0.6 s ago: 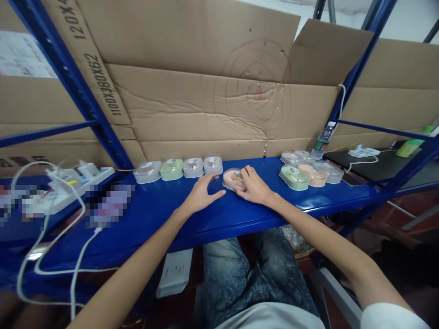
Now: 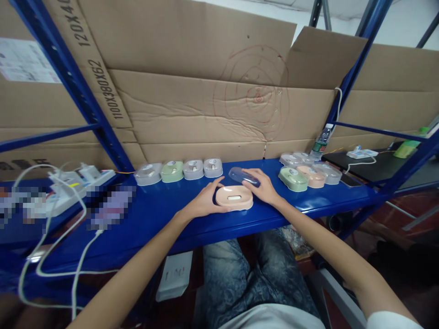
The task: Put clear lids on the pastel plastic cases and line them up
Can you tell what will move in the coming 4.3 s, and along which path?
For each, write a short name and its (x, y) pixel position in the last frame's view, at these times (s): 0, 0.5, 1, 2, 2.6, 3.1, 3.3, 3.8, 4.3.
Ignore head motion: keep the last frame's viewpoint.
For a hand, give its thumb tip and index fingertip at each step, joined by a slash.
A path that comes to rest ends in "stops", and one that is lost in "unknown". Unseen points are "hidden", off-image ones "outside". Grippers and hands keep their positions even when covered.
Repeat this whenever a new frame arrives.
peach slotted insert: (234, 196) (234, 194) (234, 193) (247, 181) (250, 181) (243, 177) (234, 189) (234, 192) (232, 192)
clear oval lid: (244, 176) (249, 169) stops
right hand: (243, 183)/(242, 170) (244, 170)/(248, 161) (235, 205)/(230, 192) (248, 176)/(249, 170) (247, 171)/(250, 164) (248, 186)/(246, 173) (242, 199)/(236, 186) (241, 203)/(231, 195) (240, 204)/(228, 195)

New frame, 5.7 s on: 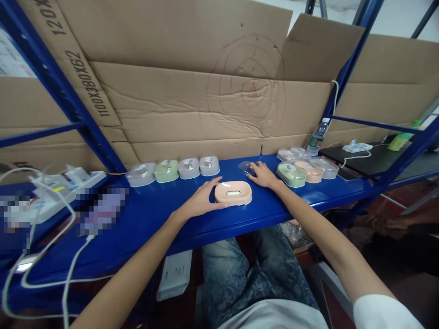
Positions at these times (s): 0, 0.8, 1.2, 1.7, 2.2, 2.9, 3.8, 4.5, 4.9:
peach oval case with cream base: (233, 194) (233, 195) (234, 195) (259, 162) (273, 159) stops
clear oval lid: (248, 168) (233, 190) (234, 190) (259, 158) (273, 156) stops
grey oval case with cream base: (209, 166) (209, 166) (209, 166) (209, 166) (209, 166) (215, 168) (230, 196) stops
clear oval lid: (209, 162) (209, 162) (209, 162) (209, 162) (209, 162) (215, 166) (243, 170) (245, 173) (245, 173)
left hand: (229, 206)/(224, 178) (227, 207)/(223, 177) (228, 206)/(226, 179) (228, 205)/(226, 181) (228, 205)/(227, 184) (209, 181)/(211, 178) (229, 211)/(225, 179) (228, 209)/(225, 179) (228, 208)/(223, 177)
right hand: (248, 174)/(247, 166) (239, 202)/(227, 191) (239, 205)/(228, 190) (256, 164)/(258, 157) (270, 160)/(274, 155) (210, 176)/(215, 164) (241, 175)/(246, 167) (231, 208)/(226, 191) (231, 205)/(227, 190)

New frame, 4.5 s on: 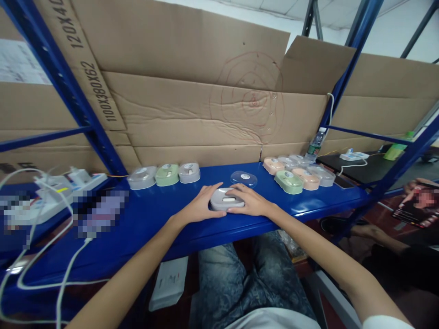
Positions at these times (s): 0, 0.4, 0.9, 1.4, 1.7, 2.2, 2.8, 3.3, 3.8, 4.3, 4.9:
grey slotted insert: (227, 197) (228, 196) (227, 196) (227, 196) (227, 197) (228, 195) (234, 180) (228, 196) stops
clear oval lid: (244, 178) (244, 178) (244, 178) (244, 178) (244, 178) (244, 178) (244, 178) (244, 178) (243, 177) (229, 193) (228, 194)
right hand: (229, 212)/(225, 195) (229, 209)/(226, 194) (228, 209)/(226, 195) (228, 209)/(227, 195) (228, 209)/(227, 195) (229, 207)/(227, 194) (235, 192)/(235, 179) (231, 207)/(225, 194) (242, 185)/(242, 173) (233, 203)/(225, 187) (233, 206)/(221, 190)

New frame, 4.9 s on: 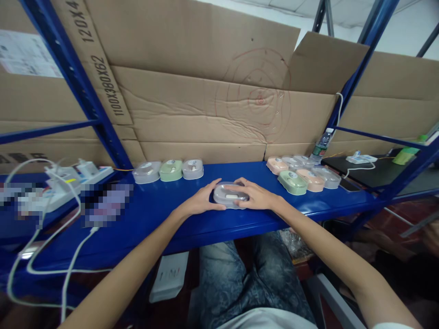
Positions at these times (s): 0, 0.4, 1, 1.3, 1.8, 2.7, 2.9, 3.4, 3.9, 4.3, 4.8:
grey oval case with cream base: (230, 196) (230, 197) (230, 198) (230, 197) (229, 197) (260, 166) stops
clear oval lid: (230, 192) (230, 192) (230, 193) (230, 192) (229, 193) (260, 162) stops
grey oval case with cream base: (193, 169) (193, 169) (193, 169) (193, 169) (193, 169) (193, 169) (193, 169) (194, 169) (221, 185) (219, 188) (226, 192)
clear oval lid: (193, 165) (193, 165) (193, 165) (193, 165) (193, 165) (193, 165) (193, 165) (194, 165) (221, 181) (219, 184) (226, 187)
left hand: (226, 208)/(222, 178) (226, 208)/(223, 178) (226, 209)/(224, 179) (226, 210)/(224, 180) (226, 209)/(224, 179) (227, 207)/(226, 180) (226, 201)/(224, 180) (206, 181)/(197, 166) (220, 181)/(220, 180) (223, 189)/(218, 177) (220, 189)/(223, 175)
right hand: (235, 204)/(224, 188) (235, 205)/(221, 189) (235, 206)/(224, 188) (235, 206)/(223, 188) (233, 206)/(222, 189) (255, 171)/(263, 162) (257, 169)/(266, 160) (246, 175)/(254, 161) (226, 198)/(228, 173) (225, 202)/(226, 179) (227, 205)/(227, 179)

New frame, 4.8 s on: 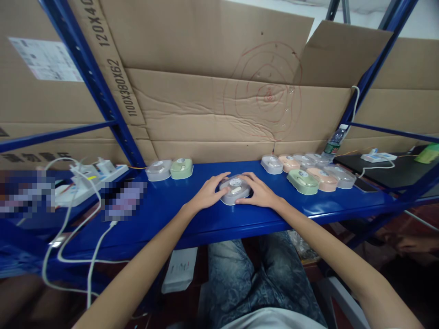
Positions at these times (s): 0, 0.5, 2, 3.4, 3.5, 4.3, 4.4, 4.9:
grey slotted insert: (235, 189) (238, 191) (243, 174) (236, 188) (236, 186) (236, 187) stops
clear oval lid: (235, 186) (238, 186) hidden (250, 175) (251, 176) (249, 169) (243, 173) (236, 187)
left hand: (229, 187)/(232, 173) (232, 200)/(229, 174) (233, 205)/(230, 175) (233, 202)/(230, 182) (232, 201)/(230, 181) (233, 202)/(230, 181) (233, 203)/(231, 182) (232, 204)/(229, 177)
right hand: (236, 203)/(236, 177) (239, 198)/(242, 180) (248, 177)/(242, 176) (250, 182)/(248, 175) (250, 184)/(249, 175) (254, 174)/(250, 166) (249, 179)/(244, 169) (240, 194)/(233, 183)

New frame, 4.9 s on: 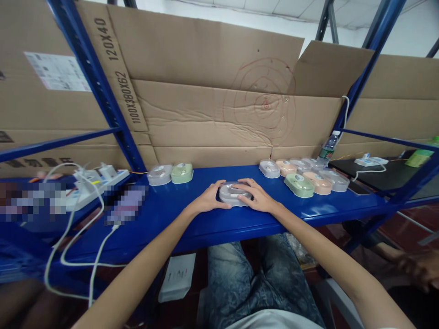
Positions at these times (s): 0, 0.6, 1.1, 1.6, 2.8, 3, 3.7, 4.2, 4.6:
grey oval case with cream base: (235, 195) (235, 195) (235, 194) (259, 189) (279, 183) stops
clear oval lid: (235, 190) (235, 190) (235, 190) (259, 185) (279, 179) stops
green oval case with cream base: (182, 173) (182, 173) (182, 173) (182, 173) (218, 180) (233, 195) (231, 197) stops
green slotted insert: hidden hidden hidden hidden (217, 180) (233, 195) stops
clear oval lid: (182, 169) (182, 169) (182, 169) (182, 169) (218, 176) (233, 191) (239, 173) (242, 174) (245, 175)
left hand: (232, 207)/(228, 181) (231, 206)/(230, 183) (231, 206)/(230, 182) (231, 203)/(229, 181) (220, 189)/(218, 182) (231, 200)/(231, 192) (232, 208)/(228, 186) (231, 210)/(229, 186) (230, 209)/(227, 183)
right hand: (239, 197)/(232, 186) (239, 199)/(232, 188) (239, 203)/(232, 187) (258, 196)/(260, 181) (246, 196)/(248, 175) (236, 207)/(234, 180) (237, 179)/(244, 169) (240, 177)/(242, 170) (229, 209)/(226, 191)

